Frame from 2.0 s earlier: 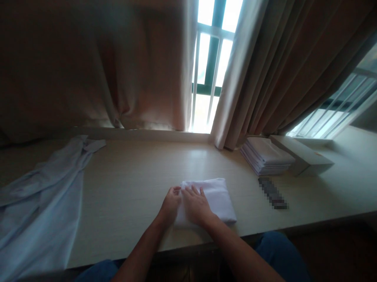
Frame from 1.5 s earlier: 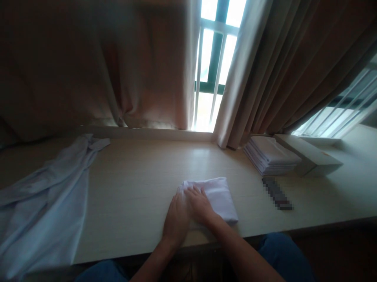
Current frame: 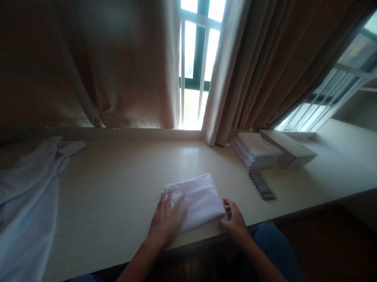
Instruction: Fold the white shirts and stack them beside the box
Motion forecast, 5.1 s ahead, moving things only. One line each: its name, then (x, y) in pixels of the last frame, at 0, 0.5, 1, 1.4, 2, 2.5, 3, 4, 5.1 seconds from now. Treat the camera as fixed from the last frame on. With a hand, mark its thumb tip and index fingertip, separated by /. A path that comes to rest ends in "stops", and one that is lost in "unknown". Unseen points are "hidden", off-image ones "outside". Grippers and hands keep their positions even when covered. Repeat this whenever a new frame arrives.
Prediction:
left hand: (184, 212)/(185, 197) (181, 212)/(183, 198) (182, 211)/(182, 196) (180, 211)/(182, 196) (171, 197)/(163, 196) (178, 181)/(171, 183) (171, 184)/(170, 187) (187, 212)/(172, 196) (192, 205)/(182, 191)
right hand: (227, 218)/(224, 199) (229, 216)/(225, 206) (194, 199)/(203, 183) (200, 192)/(204, 181) (201, 188)/(206, 178) (202, 195)/(203, 183) (202, 194)/(199, 184) (202, 195)/(210, 182) (196, 204)/(202, 187)

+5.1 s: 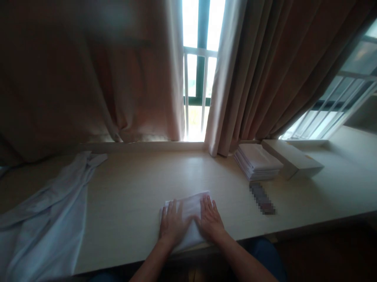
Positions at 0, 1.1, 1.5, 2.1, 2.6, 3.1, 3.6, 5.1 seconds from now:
white shirt: (188, 220) (189, 226) (186, 236) (189, 232) (191, 230) (189, 227) stops
left hand: (192, 216)/(184, 202) (168, 253)/(169, 234) (153, 268)/(169, 251) (167, 206)/(167, 210) (174, 232)/(174, 215) (169, 229)/(166, 214) (168, 230)/(158, 225) (163, 229)/(161, 230)
right hand: (195, 215)/(202, 199) (210, 207)/(214, 203) (220, 258)/(211, 238) (212, 205)/(213, 215) (214, 223)/(211, 210) (198, 247)/(194, 227) (214, 214)/(216, 207) (215, 216)/(216, 212)

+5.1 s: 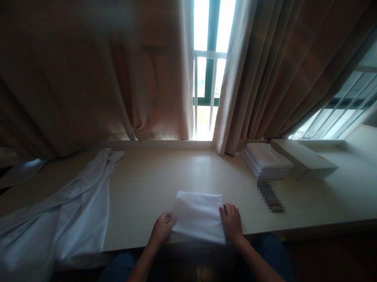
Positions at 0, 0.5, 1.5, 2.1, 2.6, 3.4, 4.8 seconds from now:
white shirt: (199, 217) (199, 218) (201, 220) (200, 223) (204, 239) (245, 244) (272, 147)
left hand: (176, 218)/(174, 219) (195, 214)/(195, 200) (192, 217)/(193, 203) (188, 218)/(184, 208) (184, 244)/(192, 245) (216, 236)/(210, 219) (253, 159)/(252, 158)
right hand: (223, 209)/(224, 206) (203, 219)/(205, 203) (200, 212)/(204, 199) (209, 210)/(214, 204) (217, 228)/(212, 227) (245, 230)/(236, 218) (282, 148)/(283, 145)

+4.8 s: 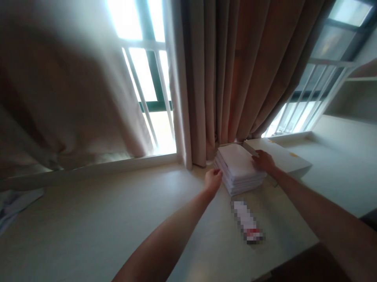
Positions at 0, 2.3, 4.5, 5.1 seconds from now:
white collared shirt: (15, 205) hidden outside outside
left hand: (219, 177)/(219, 175) outside outside unknown
right hand: (253, 156)/(255, 152) outside (211, 261)/(212, 249) (224, 235)/(218, 230)

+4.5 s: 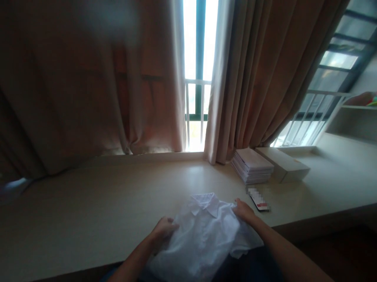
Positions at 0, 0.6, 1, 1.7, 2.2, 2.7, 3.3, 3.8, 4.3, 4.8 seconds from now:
white collared shirt: (201, 237) (204, 236) (200, 205) (193, 202) (195, 203) (196, 218) (198, 218) (193, 214) (194, 217) (191, 220)
right hand: (236, 209)/(235, 206) (245, 192)/(241, 191) (247, 150)/(245, 150) (219, 157)/(219, 160) (216, 204)/(215, 199) (225, 234)/(226, 232) (203, 223)/(204, 211) (201, 202)/(201, 196) (199, 204)/(201, 195) (198, 207)/(200, 199)

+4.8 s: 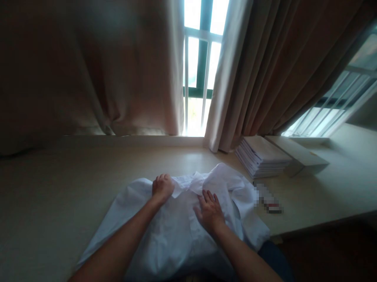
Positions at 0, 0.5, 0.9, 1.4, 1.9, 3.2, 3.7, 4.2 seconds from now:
white collared shirt: (186, 223) (185, 211) (185, 211) (184, 219) (181, 216) (173, 219) (174, 223) (175, 223)
left hand: (172, 182)/(172, 181) (172, 164)/(171, 163) (179, 175)/(176, 167) (181, 210)/(179, 195) (180, 202)/(177, 188) (105, 239)/(100, 227) (83, 206)/(87, 211) (65, 188)/(46, 177)
right hand: (196, 208)/(198, 196) (196, 206)/(199, 194) (196, 206)/(199, 194) (195, 219)/(198, 203) (186, 192)/(186, 182) (177, 202)/(178, 190) stops

